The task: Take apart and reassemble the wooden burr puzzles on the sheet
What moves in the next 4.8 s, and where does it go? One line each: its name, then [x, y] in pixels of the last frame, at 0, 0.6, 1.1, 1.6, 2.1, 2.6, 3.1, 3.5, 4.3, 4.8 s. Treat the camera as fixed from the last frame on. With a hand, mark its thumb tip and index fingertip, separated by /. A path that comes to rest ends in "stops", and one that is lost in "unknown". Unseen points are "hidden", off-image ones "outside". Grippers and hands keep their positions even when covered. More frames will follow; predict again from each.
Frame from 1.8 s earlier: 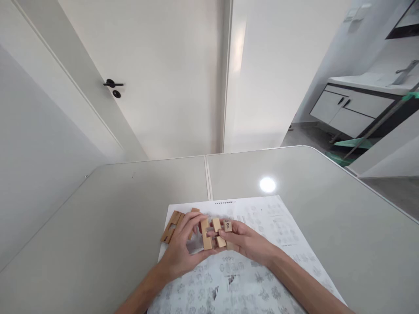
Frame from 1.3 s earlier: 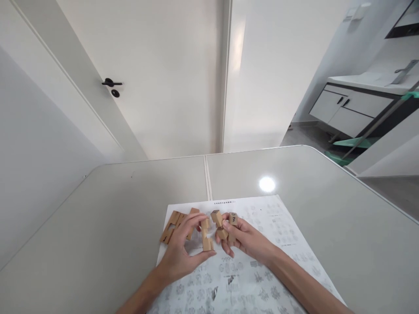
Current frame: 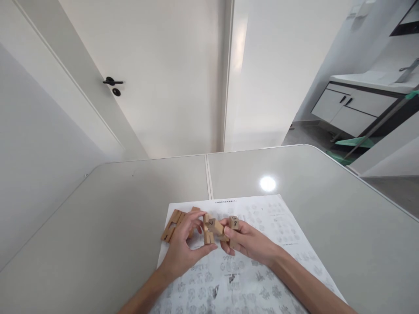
light notched wooden block: [208, 234] [210, 236] [207, 225] [209, 222] [207, 226] [207, 240] [197, 243] [196, 231] [194, 243] [202, 231]
light wooden block with deep notches: [217, 229] [218, 243] [216, 218] [218, 216] [221, 218] [220, 217] [216, 221] [213, 233] [220, 214] [224, 215]
light wooden block with numbered end: [234, 225] [229, 230] [234, 223] [236, 223] [238, 220] [233, 220] [231, 224] [229, 231] [235, 216] [235, 219]
left hand: [215, 244]/[206, 215] [210, 239]/[213, 231] [198, 224]/[195, 228] [205, 227]/[207, 221] [203, 224]/[204, 233] [203, 226]/[201, 241] [204, 226]/[199, 236] [200, 224]/[203, 229] [199, 226]/[206, 227] [203, 228]/[211, 232]
right hand: [225, 228]/[218, 234] [220, 237]/[218, 248] [225, 221]/[222, 232] [226, 220]/[224, 228] [229, 218]/[223, 217] [226, 224]/[223, 231] [225, 226]/[225, 240] [221, 236]/[223, 245] [225, 216]/[227, 226] [226, 220]/[232, 224]

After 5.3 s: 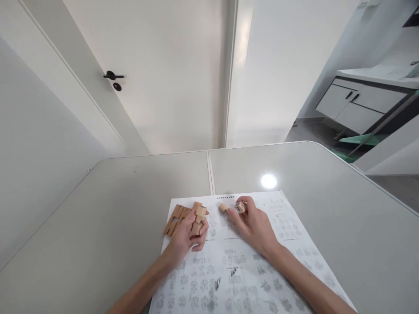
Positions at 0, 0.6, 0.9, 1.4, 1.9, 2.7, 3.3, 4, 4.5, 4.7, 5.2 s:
light notched wooden block: [198, 221] [203, 217] [205, 216] [206, 217] [228, 246] [222, 251] stops
light wooden block with deep notches: [225, 209] [225, 209] [227, 212] [223, 207] [222, 206] [208, 223] [207, 217] [214, 229] [215, 233] [216, 233] [218, 236]
light wooden block with numbered end: [241, 208] [242, 205] [234, 209] [238, 209] [238, 209] [230, 220] [229, 210] [222, 225] [222, 226] [220, 229] [220, 230]
left hand: [197, 211]/[207, 219] [204, 217]/[210, 220] [204, 219]/[208, 210] [206, 224]/[208, 206] [223, 250]/[237, 236] [202, 217]/[208, 224] [209, 221]/[214, 221] [221, 240]/[216, 209] [221, 249]/[215, 214] [224, 251]/[218, 215] [224, 255]/[220, 219]
right hand: [230, 209]/[237, 208] [236, 207]/[237, 206] [226, 216]/[234, 215] [228, 208]/[236, 220] [228, 208]/[235, 221] [224, 222]/[221, 225] [227, 213]/[223, 217] [219, 225]/[220, 231] [220, 229]/[223, 231] [218, 232]/[226, 238] [218, 234]/[230, 241]

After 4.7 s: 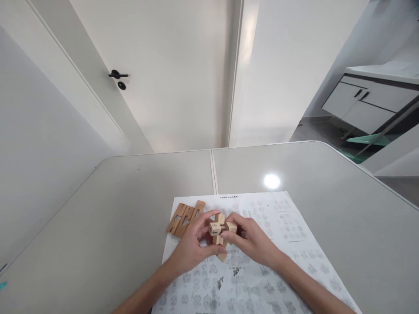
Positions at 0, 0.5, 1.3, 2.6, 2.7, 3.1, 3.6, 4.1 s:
light notched wooden block: [224, 252] [224, 252] [224, 252] [224, 248] [223, 248] [226, 221] [225, 222] [225, 218]
light wooden block with deep notches: [219, 232] [221, 236] [219, 233] [208, 217] [208, 217] [207, 215] [208, 215] [212, 223]
light wooden block with numbered end: [223, 229] [223, 229] [218, 224] [207, 211] [207, 211] [206, 209] [207, 210] [211, 217]
left hand: [227, 250]/[221, 214] [227, 254]/[223, 218] [226, 249]/[221, 216] [215, 224]/[209, 206] [214, 224]/[210, 206] [215, 223]/[208, 204] [216, 225]/[206, 205] [220, 233]/[209, 210]
right hand: [221, 231]/[229, 237] [221, 233]/[232, 241] [225, 223]/[223, 231] [223, 267]/[221, 242] [225, 257]/[222, 242] [226, 221]/[227, 223] [226, 218]/[225, 224] [226, 217]/[232, 223]

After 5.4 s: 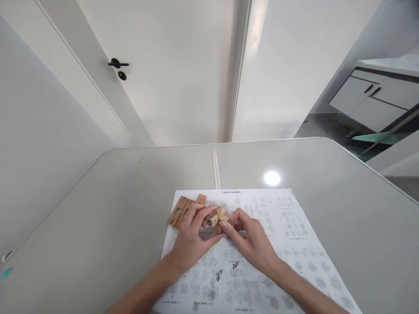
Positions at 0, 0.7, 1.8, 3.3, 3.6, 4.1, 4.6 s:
light notched wooden block: [221, 224] [220, 223] [242, 191] [289, 199] stops
light wooden block with deep notches: [218, 219] [218, 220] [242, 191] [289, 199] stops
light wooden block with numbered end: [215, 217] [216, 214] [242, 189] [289, 199] stops
flat brown notched wooden slat: [177, 210] [177, 210] hidden [199, 215] [205, 223] [191, 205] [206, 205]
flat brown notched wooden slat: [184, 212] [184, 212] hidden [210, 216] stops
flat brown slotted wooden slat: [200, 200] [200, 200] [200, 200] [218, 208] [220, 211] [230, 206] [232, 200]
left hand: [224, 230]/[218, 209] [225, 232]/[216, 207] [221, 229]/[217, 200] [211, 222]/[202, 196] [217, 233]/[212, 200] [193, 209]/[192, 194] [202, 207]/[204, 219]
right hand: [223, 223]/[232, 232] [227, 219]/[226, 227] [246, 193]/[242, 204] [226, 224]/[219, 209] [226, 224]/[222, 216] [234, 211]/[232, 211] [237, 208]/[227, 201]

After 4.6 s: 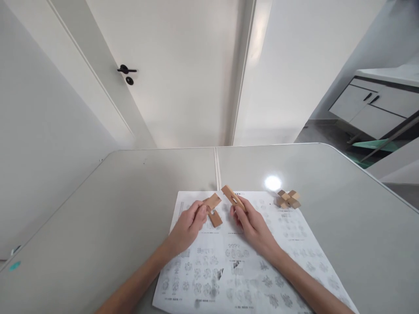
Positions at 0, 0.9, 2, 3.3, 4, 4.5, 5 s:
flat brown notched wooden slat: [209, 204] [218, 214] [220, 222] [199, 198] [202, 200] stops
flat brown notched wooden slat: [214, 215] [214, 215] hidden [212, 211] [228, 209] [226, 208] [231, 199]
flat brown slotted wooden slat: [234, 200] [225, 207] [216, 212] [198, 195] [201, 196] stops
left hand: [205, 206]/[206, 218] [215, 215]/[213, 228] [220, 222]/[215, 235] [198, 200]/[203, 208] [201, 202]/[205, 212] stops
right hand: [238, 207]/[229, 201] [234, 220]/[223, 198] [229, 226]/[215, 208] [221, 233]/[211, 215] [234, 216]/[230, 206] [234, 214]/[230, 209] [238, 204]/[236, 208]

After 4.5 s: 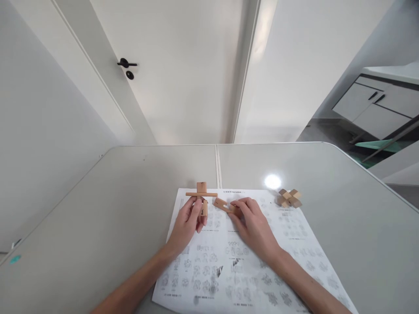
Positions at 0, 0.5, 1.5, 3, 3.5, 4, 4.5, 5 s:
flat brown notched wooden slat: [202, 198] [202, 198] [214, 214] [220, 212] [220, 212] [224, 206] [265, 185] [266, 185]
flat brown notched wooden slat: [227, 207] [232, 197] [229, 209] [221, 206] [219, 210] [225, 208] [265, 185] [266, 185]
flat brown slotted wooden slat: [202, 194] [202, 195] [215, 206] [224, 209] [224, 215] [225, 206] [265, 185] [267, 186]
left hand: [201, 200]/[205, 209] [202, 201]/[205, 211] [211, 214]/[217, 222] [214, 216]/[216, 228] [214, 218]/[215, 233] [208, 206]/[211, 227] [208, 206]/[210, 223] [209, 207]/[211, 224]
right hand: [233, 213]/[230, 207] [238, 203]/[236, 206] [235, 211]/[231, 208] [230, 214]/[227, 216] [228, 219]/[228, 222] [231, 212]/[229, 219] [261, 188]/[261, 192] [264, 186]/[259, 193]

